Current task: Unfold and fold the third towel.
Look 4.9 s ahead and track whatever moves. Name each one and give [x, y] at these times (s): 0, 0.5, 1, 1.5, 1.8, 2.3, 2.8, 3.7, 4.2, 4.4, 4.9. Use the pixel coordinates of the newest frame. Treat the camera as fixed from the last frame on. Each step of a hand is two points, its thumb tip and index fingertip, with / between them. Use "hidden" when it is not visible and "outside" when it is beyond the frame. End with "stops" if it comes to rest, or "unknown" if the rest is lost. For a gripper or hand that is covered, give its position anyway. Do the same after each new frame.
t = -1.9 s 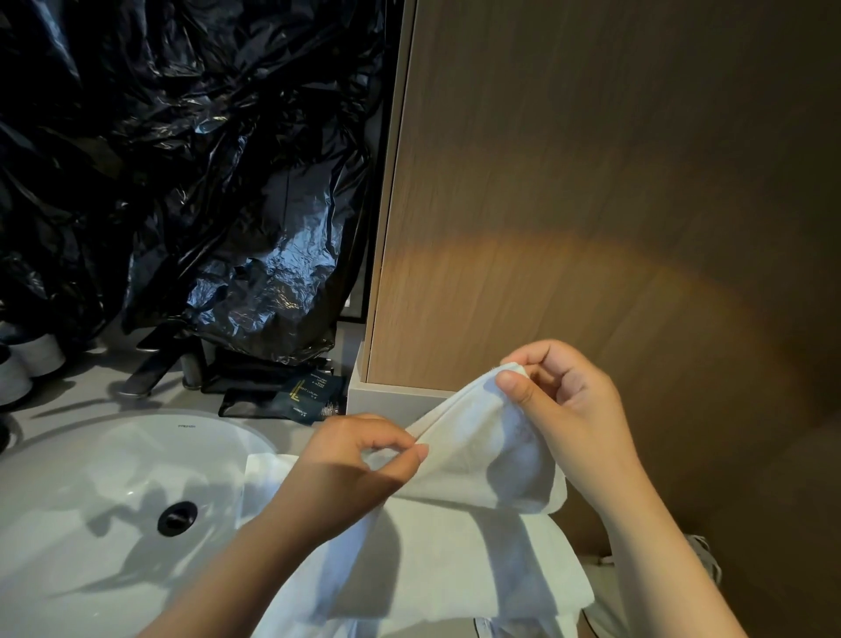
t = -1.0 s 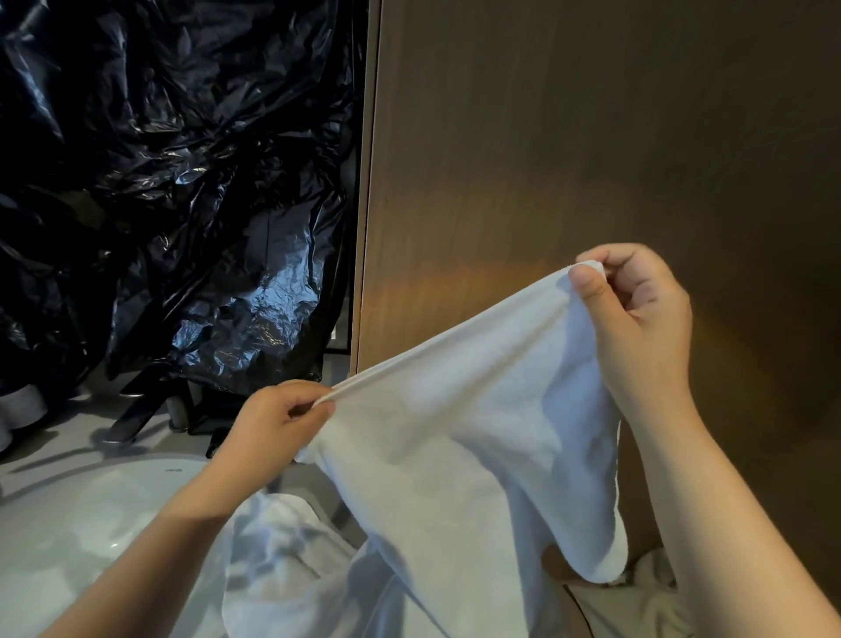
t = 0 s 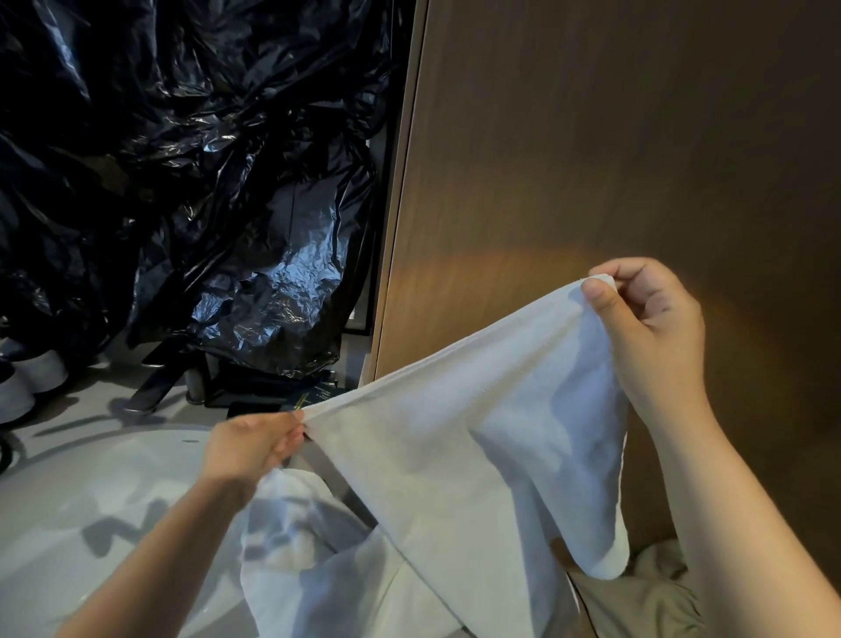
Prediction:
white towel: [480, 454] [481, 442] [522, 421] [509, 396] [485, 386] [475, 414] [484, 414] [449, 443] [433, 454] [431, 452] [434, 460]
left hand: [299, 414]/[299, 423] [289, 379]/[285, 385] [420, 339]/[414, 317] [393, 271]/[359, 303] [387, 232]/[343, 254] [397, 250]/[357, 274] [426, 253]/[427, 281] [467, 317]/[483, 306] [459, 326]/[462, 320] [459, 325]/[462, 321] [466, 351]/[477, 331]
right hand: [592, 274]/[589, 275] [612, 268]/[614, 269] [626, 200]/[621, 199] [709, 176]/[707, 176] [714, 206]/[707, 206] [666, 263]/[671, 262] [667, 265]/[672, 253] [524, 320]/[500, 284] [473, 335]/[479, 334] [479, 328]/[485, 330] [484, 322]/[487, 319]

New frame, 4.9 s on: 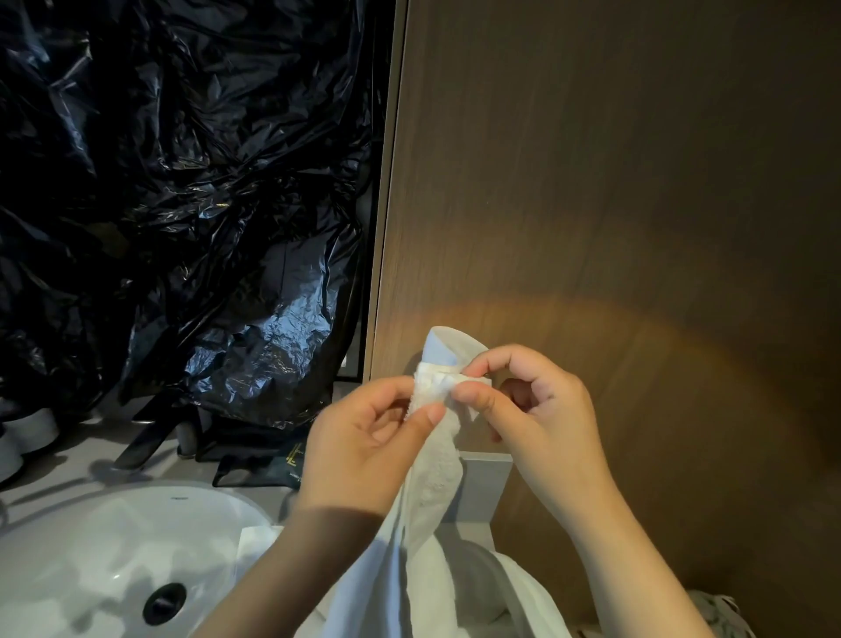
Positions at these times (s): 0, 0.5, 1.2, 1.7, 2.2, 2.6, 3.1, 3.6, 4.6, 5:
white towel: [410, 526] [393, 441] [411, 441] [461, 522] [462, 558] [437, 563] [438, 573] [415, 630] outside [402, 635]
left hand: [442, 410]/[450, 390] [356, 267]/[364, 272] [359, 264]/[377, 265] [464, 381]/[485, 375] [469, 455]/[456, 436] [423, 494]/[421, 507] [370, 527]/[357, 548] [370, 552]/[346, 568] [296, 543]/[252, 578] [296, 557]/[283, 564]
right hand: [456, 382]/[460, 377] [522, 331]/[553, 353] [535, 311]/[563, 239] [505, 389]/[478, 381] [511, 402]/[506, 420] [534, 405]/[522, 413] [552, 409]/[544, 424] [556, 508]/[553, 528] [546, 520]/[545, 539] [525, 516]/[529, 531]

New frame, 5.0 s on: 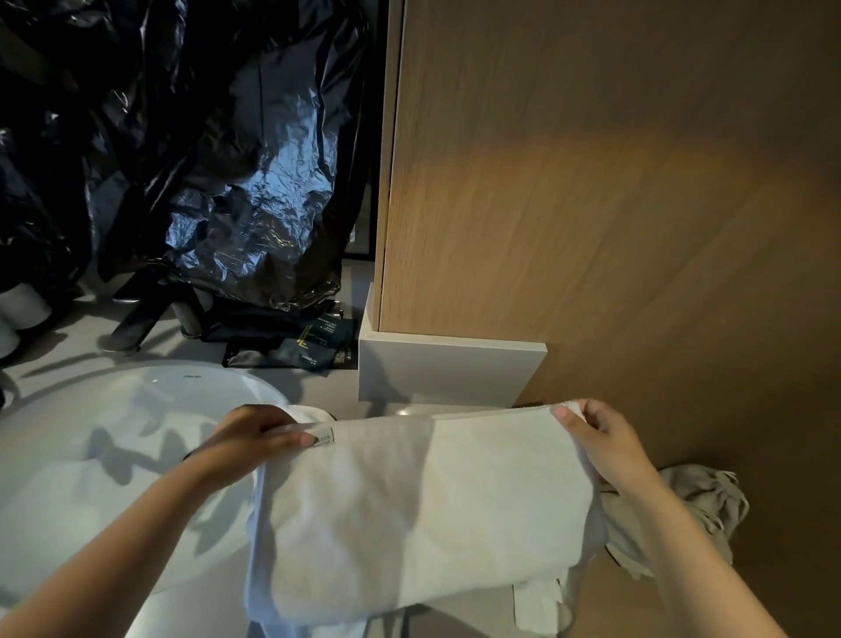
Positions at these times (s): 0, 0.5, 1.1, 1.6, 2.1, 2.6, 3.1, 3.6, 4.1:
white towel: [423, 510] [427, 457] [451, 438] [438, 513] [431, 524] [428, 520] [434, 536] [446, 537] [444, 548]
left hand: [313, 439]/[299, 445] [294, 383]/[267, 391] [282, 397]/[282, 425] [284, 556]/[274, 565] [296, 582]/[295, 570] [414, 584]/[390, 474] [481, 493]/[467, 428] [531, 463]/[500, 431] [541, 469]/[502, 459]
right hand: [555, 406]/[557, 421] [582, 367]/[586, 381] [646, 391]/[612, 403] [592, 531]/[594, 529] [579, 582]/[594, 571] [598, 593]/[604, 595] [566, 579]/[561, 603] [560, 580]/[550, 582] [570, 576]/[555, 568]

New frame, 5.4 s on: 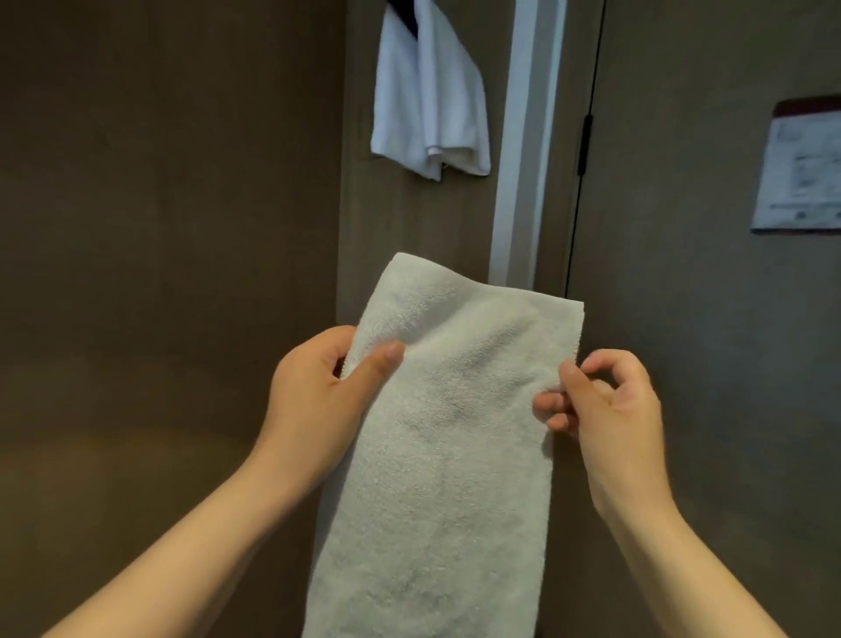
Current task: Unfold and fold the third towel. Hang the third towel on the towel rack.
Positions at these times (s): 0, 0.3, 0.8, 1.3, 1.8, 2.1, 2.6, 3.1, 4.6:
white towel: [440, 474] [450, 374] [429, 274] [419, 208] [388, 133] [370, 93] [314, 90] [331, 106] [289, 32]
left hand: [394, 344]/[380, 377] [410, 280]/[408, 288] [400, 209]/[407, 171] [369, 135]/[392, 108] [381, 110]/outside outside outside outside outside
right hand: [568, 363]/[575, 368] [547, 298]/[540, 282] [478, 246]/[494, 198] [457, 182]/[468, 122] [426, 78]/[459, 4] outside outside outside outside/[381, 5]

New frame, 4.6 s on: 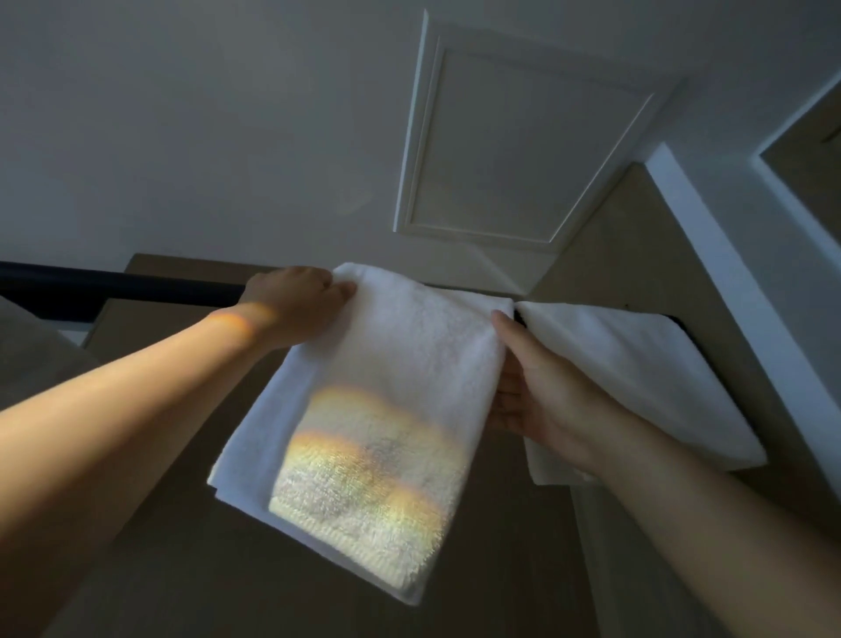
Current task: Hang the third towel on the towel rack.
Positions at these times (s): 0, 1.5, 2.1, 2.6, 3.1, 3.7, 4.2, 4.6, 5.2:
white towel: [381, 414] [416, 388] [417, 380] [412, 379] [409, 380] [409, 380] [410, 380] [401, 381] [431, 382]
left hand: [348, 274]/[330, 289] [365, 420]/[347, 410] [364, 436]/[361, 450] [340, 453]/[352, 461] [336, 464]/[354, 445] [328, 460]/[324, 433] [350, 384]/[321, 369] [337, 318]/[336, 351] [365, 324]/[365, 354]
right hand: [484, 321]/[458, 352] [453, 446]/[526, 351] [469, 394]/[478, 390] [474, 438]/[476, 436] [486, 453]/[490, 434] [480, 461]/[468, 458] [495, 416]/[506, 427] [383, 281]/[402, 265] [427, 304]/[455, 305]

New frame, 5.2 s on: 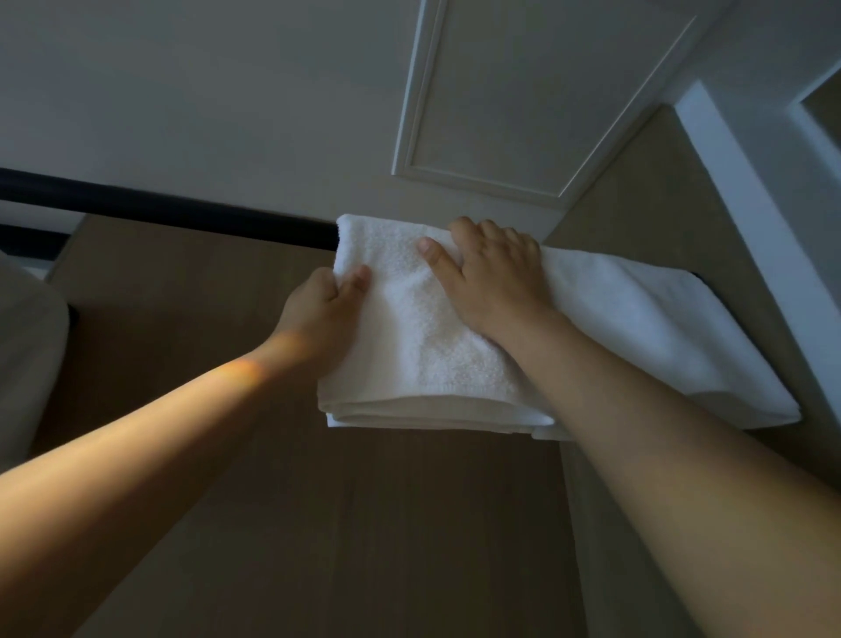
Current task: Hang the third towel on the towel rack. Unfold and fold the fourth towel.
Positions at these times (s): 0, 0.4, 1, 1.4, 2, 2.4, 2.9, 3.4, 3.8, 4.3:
white towel: [427, 329] [433, 327] [435, 318] [458, 385] hidden hidden hidden hidden hidden hidden
left hand: [358, 258]/[356, 295] [365, 260]/[363, 291] [369, 357]/[344, 370] outside unknown
right hand: [428, 240]/[457, 247] [443, 243]/[475, 252] [475, 350]/[485, 314] outside unknown

